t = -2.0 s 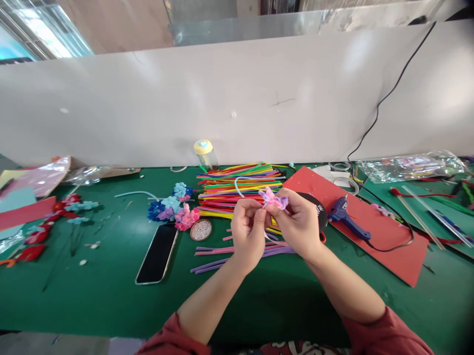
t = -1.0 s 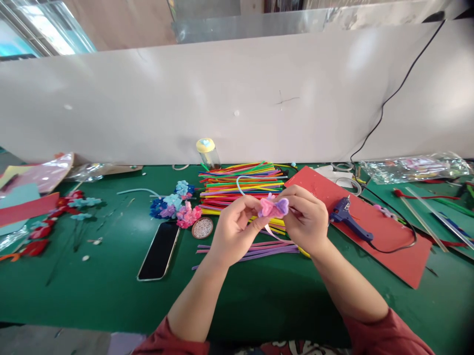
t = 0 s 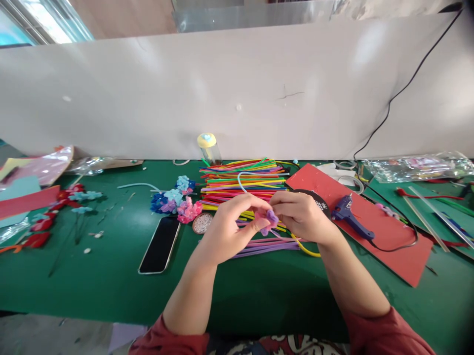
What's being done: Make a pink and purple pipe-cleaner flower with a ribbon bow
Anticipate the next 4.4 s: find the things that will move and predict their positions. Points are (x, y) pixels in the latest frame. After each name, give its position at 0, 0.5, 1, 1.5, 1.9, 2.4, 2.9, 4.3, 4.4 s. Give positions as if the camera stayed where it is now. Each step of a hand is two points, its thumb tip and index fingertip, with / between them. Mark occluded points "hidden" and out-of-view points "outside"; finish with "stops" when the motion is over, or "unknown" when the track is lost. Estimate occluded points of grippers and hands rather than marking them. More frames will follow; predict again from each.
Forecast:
pink and purple pipe-cleaner flower: (268, 219) (271, 210) (273, 203) (280, 193) (277, 198) (270, 202) (262, 210) (269, 207) (267, 208)
pale pink ribbon: (276, 234) (277, 234) (270, 227) (275, 232) (271, 224) (273, 229) (274, 229) (274, 229) (273, 225)
left hand: (270, 218)/(271, 213) (277, 219)/(266, 207) (266, 211)/(269, 212) (274, 204)/(278, 212) (267, 206)/(265, 202) (272, 210)/(265, 201) (277, 212)/(266, 210) (261, 204)/(265, 203) (259, 203)/(263, 200)
right hand: (276, 210)/(271, 225) (283, 202)/(275, 214) (275, 205)/(281, 215) (277, 197)/(279, 207) (287, 198)/(282, 211) (282, 203)/(271, 207) (272, 210)/(267, 215) (269, 214)/(264, 212) (271, 212)/(265, 212)

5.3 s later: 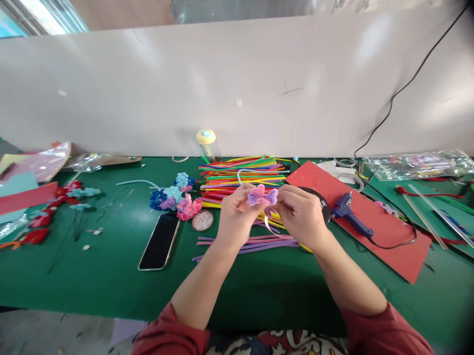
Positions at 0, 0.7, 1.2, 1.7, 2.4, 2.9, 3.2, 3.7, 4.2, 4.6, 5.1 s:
pink and purple pipe-cleaner flower: (262, 197) (266, 211) (257, 198) (260, 209) (259, 206) (267, 209) (272, 216) (271, 214) (263, 205) (262, 205) (267, 200)
pale pink ribbon: (268, 225) (273, 232) (268, 225) (270, 229) (270, 228) (276, 233) (279, 236) (275, 233) (271, 224) (276, 227) (273, 223)
left hand: (272, 200)/(269, 197) (279, 218)/(271, 217) (271, 205)/(264, 197) (278, 217)/(266, 211) (274, 212)/(264, 210) (282, 216)/(274, 213) (286, 222)/(280, 215) (286, 222)/(279, 215) (274, 207)/(270, 207) (276, 209)/(268, 207) (274, 208)/(268, 200)
right hand: (273, 198)/(272, 211) (268, 213)/(272, 225) (265, 205)/(266, 212) (267, 210)/(271, 210) (264, 222)/(270, 212) (277, 217)/(283, 224) (279, 225)/(286, 224) (275, 224)/(284, 221) (276, 209)/(284, 218) (288, 210)/(283, 220) (284, 205)/(310, 229)

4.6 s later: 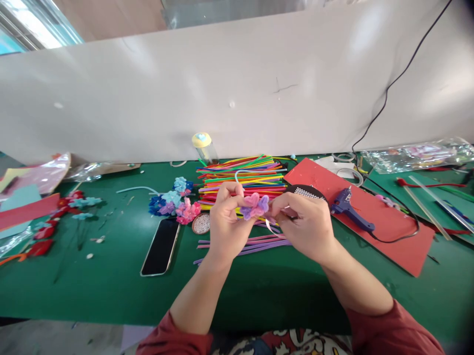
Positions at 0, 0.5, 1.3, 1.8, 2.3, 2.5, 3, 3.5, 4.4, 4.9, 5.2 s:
pink and purple pipe-cleaner flower: (255, 206) (259, 201) (257, 200) (260, 203) (254, 207) (250, 208) (256, 225) (261, 238) (259, 200) (261, 206) (259, 220)
pale pink ribbon: (270, 228) (266, 224) (269, 226) (264, 226) (269, 223) (270, 225) (273, 260) (276, 242) (262, 231) (267, 230) (270, 238)
left hand: (269, 209)/(261, 208) (267, 208)/(260, 201) (262, 208)/(258, 198) (265, 211)/(262, 205) (267, 208)/(260, 205) (267, 210)/(260, 212) (267, 221)/(261, 232) (270, 229)/(266, 241) (264, 204)/(264, 199) (270, 210)/(266, 213) (269, 220)/(262, 227)
right hand: (282, 209)/(276, 220) (277, 204)/(302, 228) (272, 208)/(290, 227) (272, 209)/(295, 222) (275, 210)/(288, 237) (272, 213)/(288, 238) (264, 221)/(295, 213) (259, 228)/(278, 215) (270, 204)/(294, 215) (272, 210)/(288, 233) (273, 219)/(283, 237)

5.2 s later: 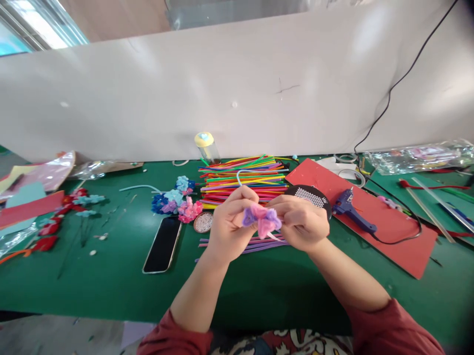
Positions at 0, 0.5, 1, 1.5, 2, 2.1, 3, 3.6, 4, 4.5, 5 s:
pink and purple pipe-cleaner flower: (261, 219) (258, 217) (261, 236) (263, 219) (265, 212) (265, 212) (242, 211) (245, 204) (242, 194) (247, 195) (241, 187)
pale pink ribbon: (273, 237) (270, 235) (268, 263) (275, 235) (268, 240) (268, 239) (266, 231) (264, 226) (266, 267) (290, 265) (274, 257)
left hand: (272, 219)/(264, 226) (264, 213)/(264, 224) (274, 232)/(267, 241) (263, 213)/(268, 220) (259, 210)/(264, 215) (259, 210)/(264, 215) (256, 205)/(253, 225) (260, 201)/(256, 204) (251, 190)/(250, 194) (249, 191)/(252, 196) (238, 189)/(242, 189)
right hand: (275, 218)/(286, 235) (271, 214)/(269, 218) (264, 218)/(267, 230) (273, 202)/(268, 189) (269, 217)/(274, 234) (268, 218)/(273, 236) (263, 217)/(250, 210) (257, 208)/(254, 217) (248, 203)/(252, 231) (267, 194)/(280, 208) (265, 186)/(260, 194)

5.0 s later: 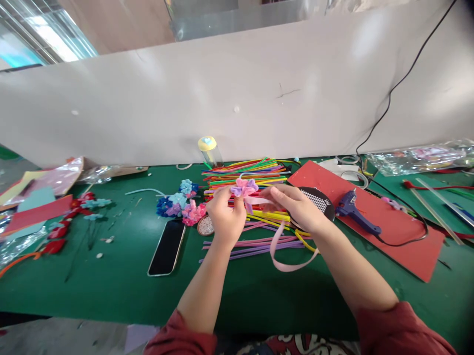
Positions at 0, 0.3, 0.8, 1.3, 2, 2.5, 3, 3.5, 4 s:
pink and purple pipe-cleaner flower: (244, 189) (253, 192) (255, 195) (250, 195) (251, 215) (257, 198) (264, 209) (267, 223) (271, 229)
pale pink ribbon: (278, 258) (273, 243) (275, 244) (270, 257) (282, 282) (274, 242) (277, 239) (282, 212) (287, 216)
left hand: (241, 191)/(245, 192) (245, 193)/(250, 196) (249, 195)/(252, 198) (256, 195)/(256, 192) (263, 209)/(255, 230) (260, 204)/(251, 182) (259, 213)/(262, 213) (256, 212)/(282, 214) (274, 224)/(286, 230)
right hand: (268, 188)/(263, 196) (252, 208)/(258, 200) (256, 201)/(263, 206) (257, 201)/(263, 209) (265, 221)/(259, 234) (269, 204)/(267, 218) (268, 213)/(268, 225) (279, 217)/(274, 227) (285, 216)/(279, 225)

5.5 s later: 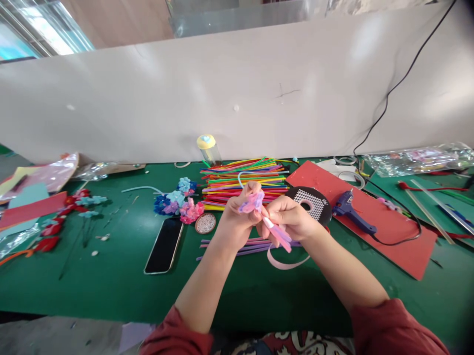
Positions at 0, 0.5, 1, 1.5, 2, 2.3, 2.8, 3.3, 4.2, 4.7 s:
pink and purple pipe-cleaner flower: (254, 205) (257, 190) (257, 187) (253, 189) (258, 200) (255, 203) (251, 184) (247, 187) (255, 199) (257, 182)
pale pink ribbon: (276, 262) (273, 258) (283, 242) (277, 246) (284, 270) (289, 276) (277, 235) (277, 248) (283, 272) (282, 234)
right hand: (270, 214)/(264, 234) (264, 202)/(263, 223) (261, 201)/(263, 212) (263, 200)/(262, 209) (269, 212)/(263, 223) (266, 218)/(261, 232) (262, 197)/(265, 210) (263, 196)/(263, 211) (262, 217)/(261, 230) (265, 195)/(265, 207)

